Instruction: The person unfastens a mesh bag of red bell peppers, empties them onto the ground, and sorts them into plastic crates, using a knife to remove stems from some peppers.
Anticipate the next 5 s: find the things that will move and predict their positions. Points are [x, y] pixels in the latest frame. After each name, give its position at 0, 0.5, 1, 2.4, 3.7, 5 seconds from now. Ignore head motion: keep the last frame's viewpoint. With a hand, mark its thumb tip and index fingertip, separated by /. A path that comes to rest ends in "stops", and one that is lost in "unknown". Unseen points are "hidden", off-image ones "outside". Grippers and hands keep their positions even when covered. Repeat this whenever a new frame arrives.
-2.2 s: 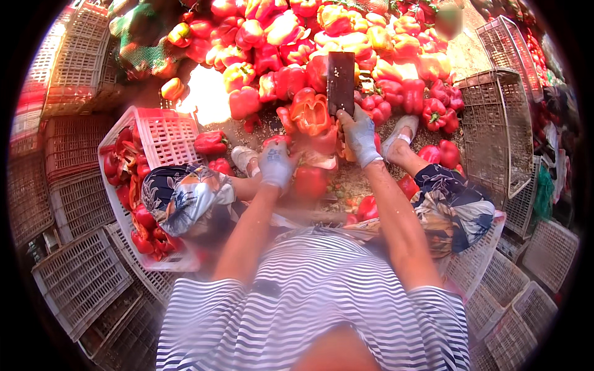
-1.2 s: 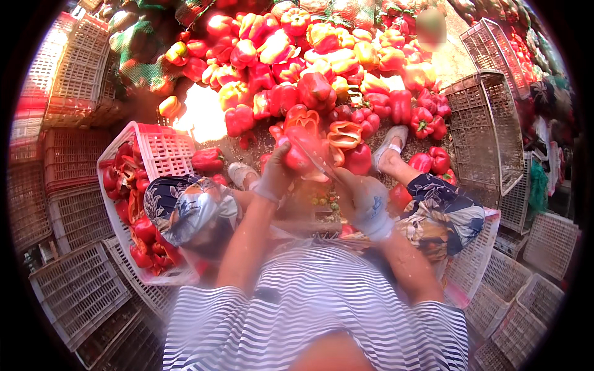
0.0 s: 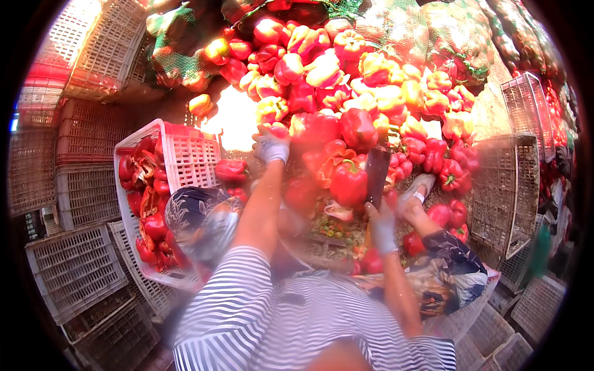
cleaver with wooden handle: [377, 178] [356, 163] [343, 155] [358, 152] [351, 130] [368, 103]
blocky red bell pepper: [275, 134] [309, 137] [321, 171] [331, 155] hidden hidden
red bell pepper: [303, 127] [303, 127] [303, 127] [296, 127] [317, 142] hidden
red bell pepper with green stem: [302, 98] [302, 98] [302, 98] [302, 98] [302, 98] [297, 110]
left hand: [288, 135]/[257, 127] [291, 131]/[302, 130] [323, 167]/[329, 153] [290, 122]/[298, 120] [304, 132]/[285, 109] [275, 114]/[284, 104]
right hand: [369, 204]/[368, 204] [356, 194]/[363, 177] [349, 175]/[353, 168] [356, 180]/[360, 173] [348, 157]/[349, 153] [337, 153]/[344, 140]

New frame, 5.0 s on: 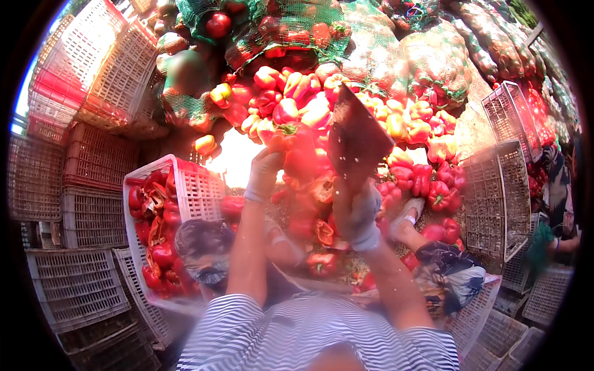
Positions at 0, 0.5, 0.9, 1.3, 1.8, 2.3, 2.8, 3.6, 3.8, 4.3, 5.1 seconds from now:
cleaver with wooden handle: [357, 139] [341, 184] [341, 187] [337, 171] [336, 177] [350, 175] [348, 176] [327, 152] [324, 170] [337, 175] [327, 176]
red bell pepper with green stem: [299, 148] [299, 166] hidden hidden hidden hidden hidden hidden hidden hidden hidden
round red bell pepper: [286, 111] [286, 111] [291, 110] [295, 129] [313, 167] hidden hidden hidden hidden hidden hidden
red-orange bell pepper: [267, 131] [267, 131] [267, 131] [267, 131] [267, 131] [271, 126] [278, 124] [305, 141] [301, 158] hidden hidden
red bell pepper: hidden hidden hidden hidden [300, 134] [300, 134] [300, 134] [300, 134] [300, 134] [300, 134] [284, 138]
left hand: [281, 152]/[288, 143] [276, 167]/[275, 154] [295, 112]/[280, 102] [287, 123]/[293, 121] [322, 168]/[325, 159] [283, 137]/[259, 124] [288, 126]/[274, 117] [298, 146]/[296, 131] [294, 158]/[295, 145] [276, 169]/[277, 151] [278, 131]/[272, 127]
right hand: [334, 182]/[339, 171] [345, 208]/[345, 204] [345, 212]/[346, 206] [343, 199]/[346, 189] [345, 191]/[350, 187] [354, 199]/[354, 197] [353, 199]/[355, 195] [335, 171]/[338, 167] [337, 190]/[338, 183] [339, 198]/[337, 193] [329, 199]/[330, 197]

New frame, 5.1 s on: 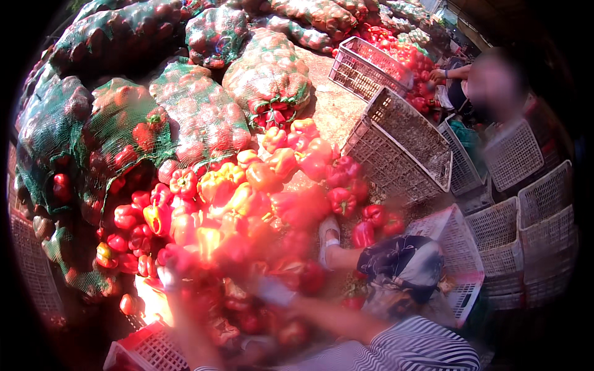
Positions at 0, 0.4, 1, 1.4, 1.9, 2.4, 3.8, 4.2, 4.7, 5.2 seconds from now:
cleaver with wooden handle: [232, 271] [220, 274] [232, 280] [251, 261] [248, 263] [210, 249] hidden [247, 287] stops
red bell pepper: [176, 260] [194, 277] [186, 281] hidden hidden hidden hidden hidden hidden hidden
split red bell pepper: [186, 228] [186, 228] [186, 228] [185, 225] [174, 247] [166, 265] [167, 317] hidden outside outside
left hand: [168, 256]/[162, 253] [181, 280]/[188, 268] [184, 274]/[166, 265] [200, 223]/[184, 212] [180, 252]/[170, 243] [152, 266]/[154, 256] [164, 333]/[168, 323] unknown
right hand: [249, 289]/[249, 285] [244, 292]/[241, 278] [254, 295]/[251, 286] [269, 282]/[267, 280] [265, 282]/[263, 281] [233, 282]/[233, 273] [187, 292]/[184, 276] outside outside outside

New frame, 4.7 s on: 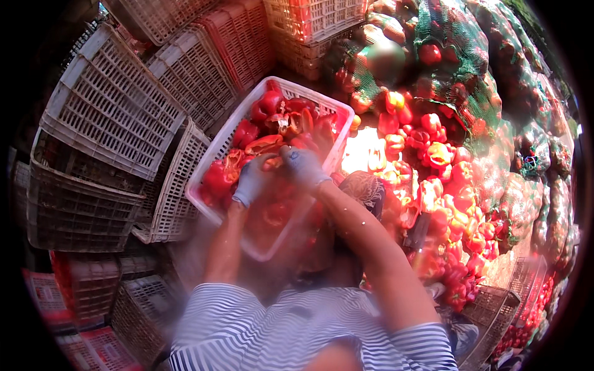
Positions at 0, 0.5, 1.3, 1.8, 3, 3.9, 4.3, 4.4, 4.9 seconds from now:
split red bell pepper: [267, 160] [283, 156] hidden hidden hidden hidden hidden hidden hidden
red and yellow bell pepper: [438, 155] [438, 155] [438, 155] [431, 159] [438, 221] [433, 235] [427, 229] stops
left hand: [275, 169]/[273, 155] [268, 161]/[266, 148] [434, 164]/[441, 149] [433, 155]/[434, 148] [441, 207]/[441, 206] [431, 231]/[435, 218] [424, 223]/[428, 211] [420, 221]/[424, 211] [423, 232]/[429, 226]
right hand: [278, 165]/[283, 157] [301, 130]/[303, 131] [512, 332]/[517, 333] [472, 296]/[477, 287] [447, 225]/[455, 219] [450, 238]/[451, 231] [444, 229]/[443, 221] [440, 230]/[444, 218] [426, 240]/[441, 230]

